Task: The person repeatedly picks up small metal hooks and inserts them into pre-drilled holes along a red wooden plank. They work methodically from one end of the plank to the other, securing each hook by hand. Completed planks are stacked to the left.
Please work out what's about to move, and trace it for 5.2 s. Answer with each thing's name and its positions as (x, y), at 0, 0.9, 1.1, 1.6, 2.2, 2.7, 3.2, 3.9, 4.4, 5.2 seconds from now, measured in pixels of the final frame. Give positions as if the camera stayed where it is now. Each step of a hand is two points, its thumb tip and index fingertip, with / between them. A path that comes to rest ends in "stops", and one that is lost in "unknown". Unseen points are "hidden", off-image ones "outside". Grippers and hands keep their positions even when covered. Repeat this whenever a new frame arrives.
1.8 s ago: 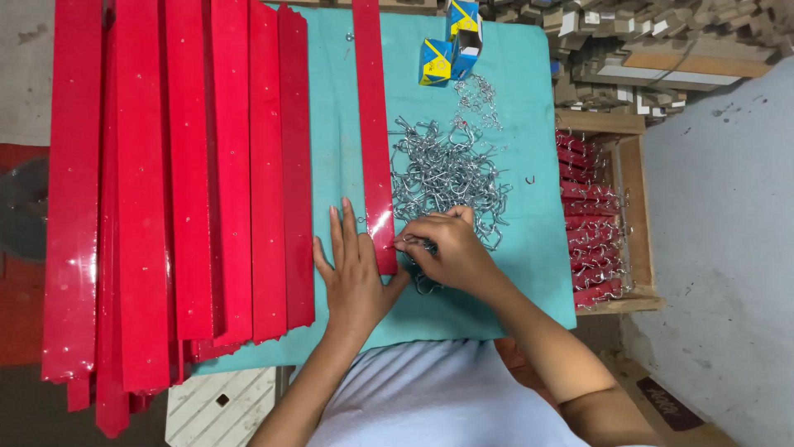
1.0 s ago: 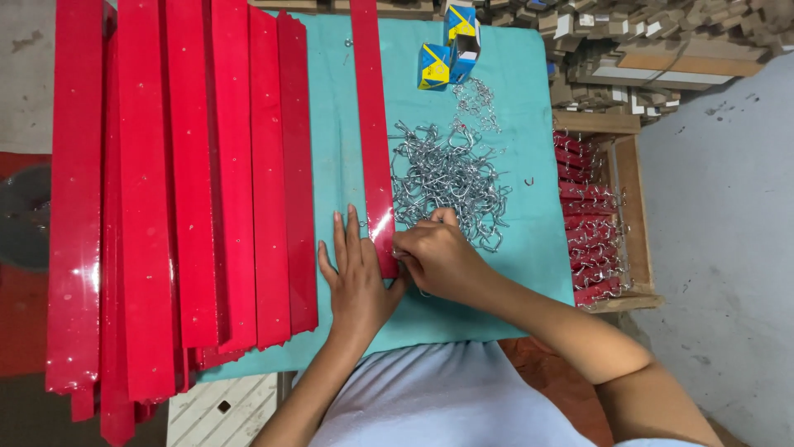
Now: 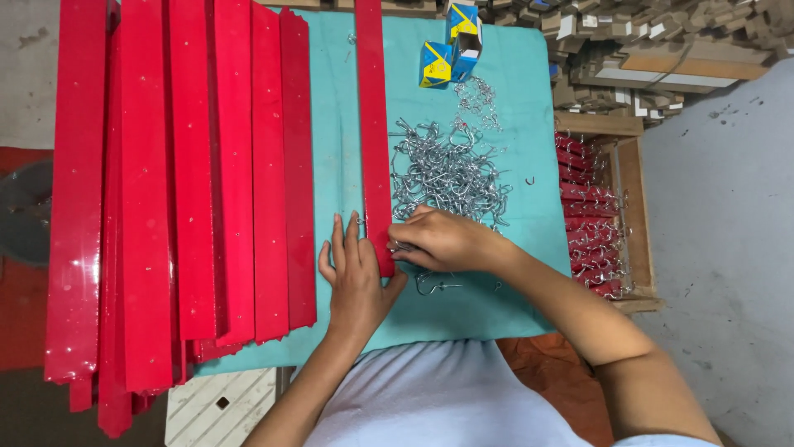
small metal screw hook: (398, 247) (412, 248) (409, 249) (409, 247) (410, 247) (406, 252) hidden hidden hidden (377, 244)

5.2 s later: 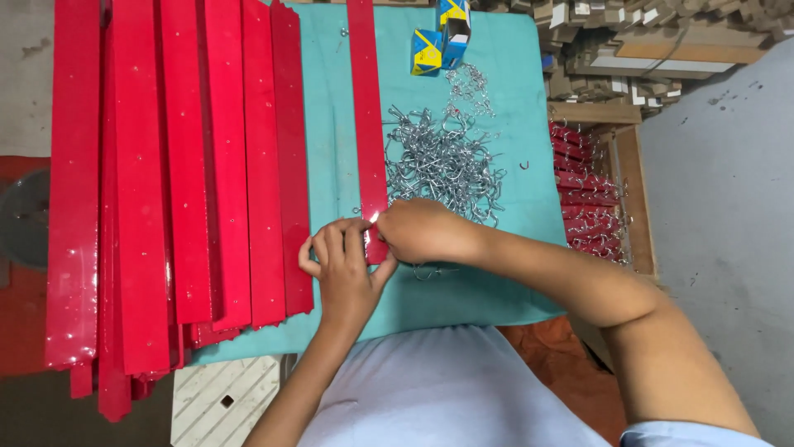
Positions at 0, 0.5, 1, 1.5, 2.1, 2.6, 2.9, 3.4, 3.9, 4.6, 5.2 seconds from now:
small metal screw hook: (371, 231) (389, 234) (376, 246) (374, 237) (371, 234) (374, 230) (374, 233) (374, 241) (370, 242) (377, 233) (371, 238)
left hand: (388, 255)/(367, 231) (375, 241)/(375, 243) (372, 250)/(368, 246) (377, 246)/(377, 243) (379, 238)/(360, 234) (376, 239)/(372, 242) (372, 241)/(371, 243) (374, 242)/(372, 241) (382, 239)/(373, 238) (375, 241)/(371, 243) (376, 241)/(377, 239)
right hand: (393, 244)/(401, 243) (382, 265)/(385, 216) (393, 236)/(380, 237) (377, 256)/(377, 230) (376, 244)/(365, 228) (379, 236)/(380, 219) (369, 240)/(380, 227) (391, 252)/(383, 240) (376, 243)/(386, 231) (381, 248)/(384, 233) (379, 240)/(392, 225)

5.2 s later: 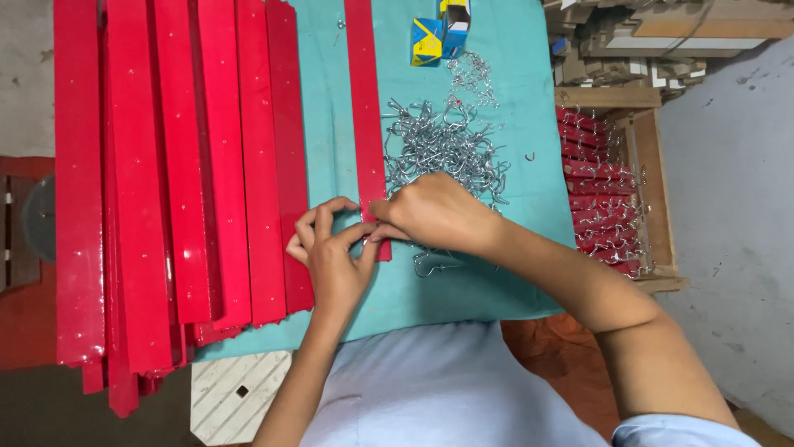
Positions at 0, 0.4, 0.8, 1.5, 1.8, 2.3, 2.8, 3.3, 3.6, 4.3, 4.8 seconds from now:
small metal screw hook: (370, 236) (372, 239) (371, 234) (374, 237) (371, 231) (371, 229) (386, 235) stops
left hand: (375, 238)/(376, 237) (377, 242)/(371, 244) (373, 236)/(371, 237) (378, 246)/(370, 231) (388, 259)/(363, 232) (391, 258)/(359, 245) (380, 252)/(361, 243) stops
right hand: (377, 237)/(391, 222) (376, 242)/(389, 233) (374, 233)/(393, 232) (377, 250)/(386, 231) (367, 238)/(388, 227) (399, 238)/(378, 234) (390, 240)/(390, 225) (382, 236)/(404, 239) (392, 233)/(408, 243) (390, 232)/(394, 230) (389, 234)/(403, 234)

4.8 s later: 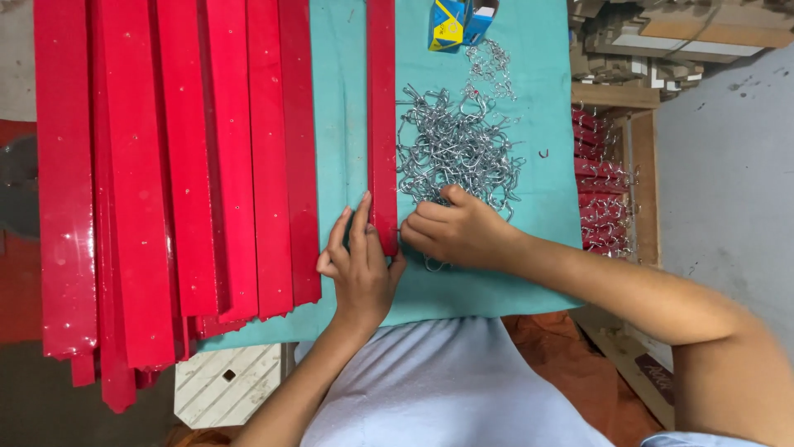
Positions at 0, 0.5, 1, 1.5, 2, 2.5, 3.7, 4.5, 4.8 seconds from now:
right hand: (406, 229)/(418, 230) (403, 234)/(416, 240) (404, 216)/(407, 218) (400, 217)/(414, 223) (397, 231)/(414, 216) (404, 232)/(419, 237) (418, 242)/(415, 223) (422, 241)/(419, 227) (410, 239)/(419, 233)

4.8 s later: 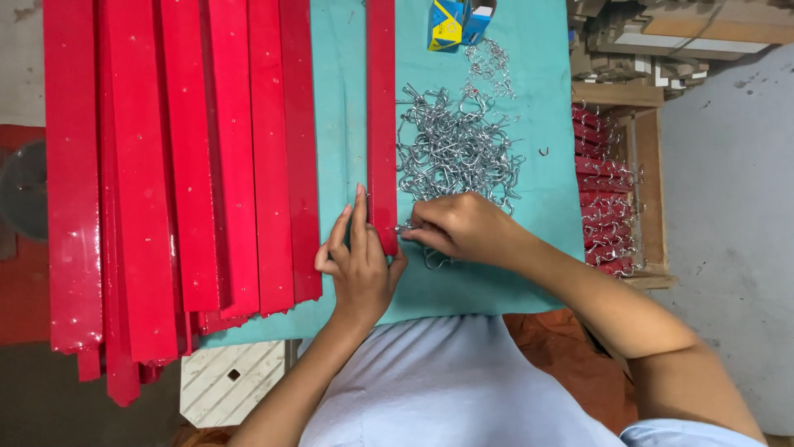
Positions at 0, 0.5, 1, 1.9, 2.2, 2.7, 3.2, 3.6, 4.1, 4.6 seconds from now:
right hand: (410, 236)/(419, 230) (416, 236)/(411, 221) (409, 222)/(437, 231) (410, 242)/(429, 220) (413, 234)/(424, 231) (418, 257)/(422, 218) (400, 234)/(440, 238) (412, 232)/(429, 226) (420, 235)/(415, 230) (405, 239)/(434, 231)

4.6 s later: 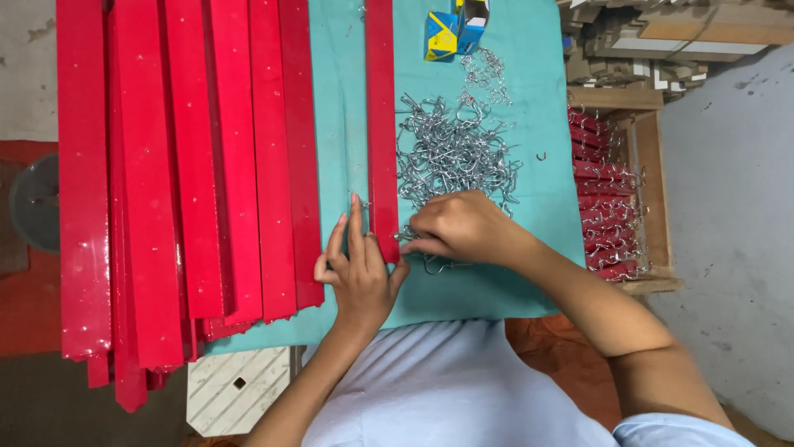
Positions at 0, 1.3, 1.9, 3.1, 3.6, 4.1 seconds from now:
right hand: (405, 245)/(432, 236) (400, 238)/(438, 247) (402, 241)/(429, 247) (403, 239)/(427, 236) (409, 244)/(411, 238) (407, 252)/(411, 220)

